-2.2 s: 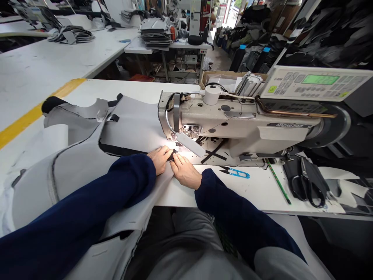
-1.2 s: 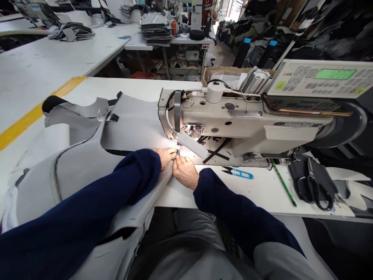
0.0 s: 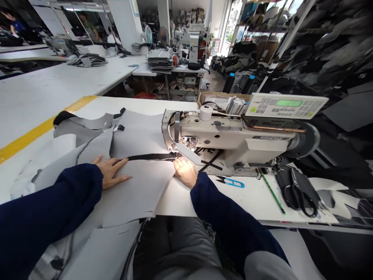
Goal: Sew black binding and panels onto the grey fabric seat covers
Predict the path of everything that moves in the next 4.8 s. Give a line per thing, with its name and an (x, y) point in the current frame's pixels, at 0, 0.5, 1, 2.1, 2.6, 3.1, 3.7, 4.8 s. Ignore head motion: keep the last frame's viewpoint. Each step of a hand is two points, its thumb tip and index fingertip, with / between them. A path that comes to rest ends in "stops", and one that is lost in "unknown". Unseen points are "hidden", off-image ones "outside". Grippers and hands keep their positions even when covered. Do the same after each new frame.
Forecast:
grey and black fabric seat cover: (111, 152) (111, 174) (115, 164) (120, 145) (116, 155) (116, 157) (114, 161) (110, 163)
left hand: (127, 175)/(128, 165) (113, 217)/(123, 210) (159, 185)/(161, 181) (150, 154)/(159, 150) (162, 165)/(170, 158) (170, 167)/(172, 163) (171, 168)/(172, 164) (175, 168)/(176, 166)
right hand: (175, 168)/(173, 162) (177, 212)/(174, 194) unknown

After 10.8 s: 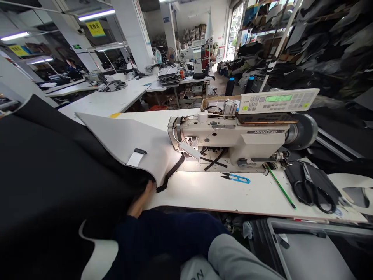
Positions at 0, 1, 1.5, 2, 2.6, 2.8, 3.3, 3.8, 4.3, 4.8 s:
grey and black fabric seat cover: hidden (128, 135) (121, 150) (125, 147) (132, 146) (132, 146) (128, 150) (128, 151) (128, 152) (129, 158)

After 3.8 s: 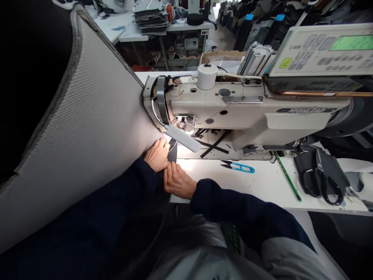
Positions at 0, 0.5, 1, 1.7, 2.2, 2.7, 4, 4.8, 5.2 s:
grey and black fabric seat cover: (85, 136) (87, 137) (92, 145) (92, 144) (89, 148) (98, 145) (93, 125) (94, 129) (107, 133)
left hand: (164, 154)/(168, 150) (167, 155)/(170, 155) (171, 154)/(172, 154) (166, 165)/(167, 168) (168, 166)/(170, 168) (167, 157)/(171, 157) (163, 158)/(167, 156) (168, 152)/(170, 154) (171, 149)/(174, 149)
right hand: (167, 178)/(165, 168) (169, 179)/(165, 170) (169, 172)/(168, 167) (145, 224)/(148, 224) (146, 216)/(151, 216) (152, 197)/(153, 199) (163, 211)/(156, 203) (168, 179)/(168, 178) (172, 164)/(176, 168)

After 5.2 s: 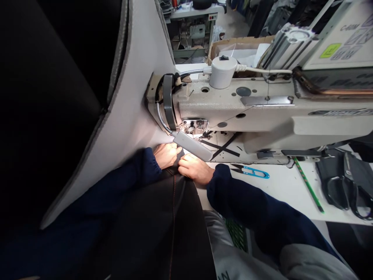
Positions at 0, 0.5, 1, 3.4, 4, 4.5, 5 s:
grey and black fabric seat cover: (111, 136) (117, 130) (101, 120) (53, 90) (65, 149) (75, 151) (76, 147)
left hand: (177, 152)/(180, 151) (180, 148)/(181, 148) (131, 151)/(154, 145) (103, 157)/(101, 168) (106, 225)/(114, 230) (158, 184)/(157, 187) (175, 156)/(179, 150)
right hand: (179, 169)/(182, 172) (181, 159)/(180, 161) (180, 173)/(179, 169) (180, 171)/(176, 165) (175, 175)/(178, 162) (177, 175)/(176, 161) (179, 173)/(176, 160)

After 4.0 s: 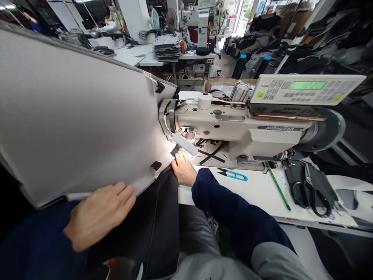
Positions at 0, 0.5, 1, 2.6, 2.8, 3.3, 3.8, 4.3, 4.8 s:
grey and black fabric seat cover: (99, 140) (101, 144) (100, 142) (103, 147) (103, 148) (103, 133) (104, 145) (106, 143) (107, 141)
left hand: (118, 195)/(122, 203) (156, 178)/(155, 181) (172, 159)/(175, 155) (179, 156)/(180, 154) (171, 178)/(177, 168) (123, 155)/(130, 157) (132, 196)/(144, 195) (172, 160)/(176, 155) (172, 158)/(176, 156)
right hand: (171, 175)/(174, 164) (172, 174)/(172, 164) (174, 174)/(172, 162) (180, 171)/(176, 164) (178, 183)/(173, 168) (166, 185)/(159, 172) (168, 186)/(165, 175) (167, 185)/(166, 179) (170, 182)/(170, 178)

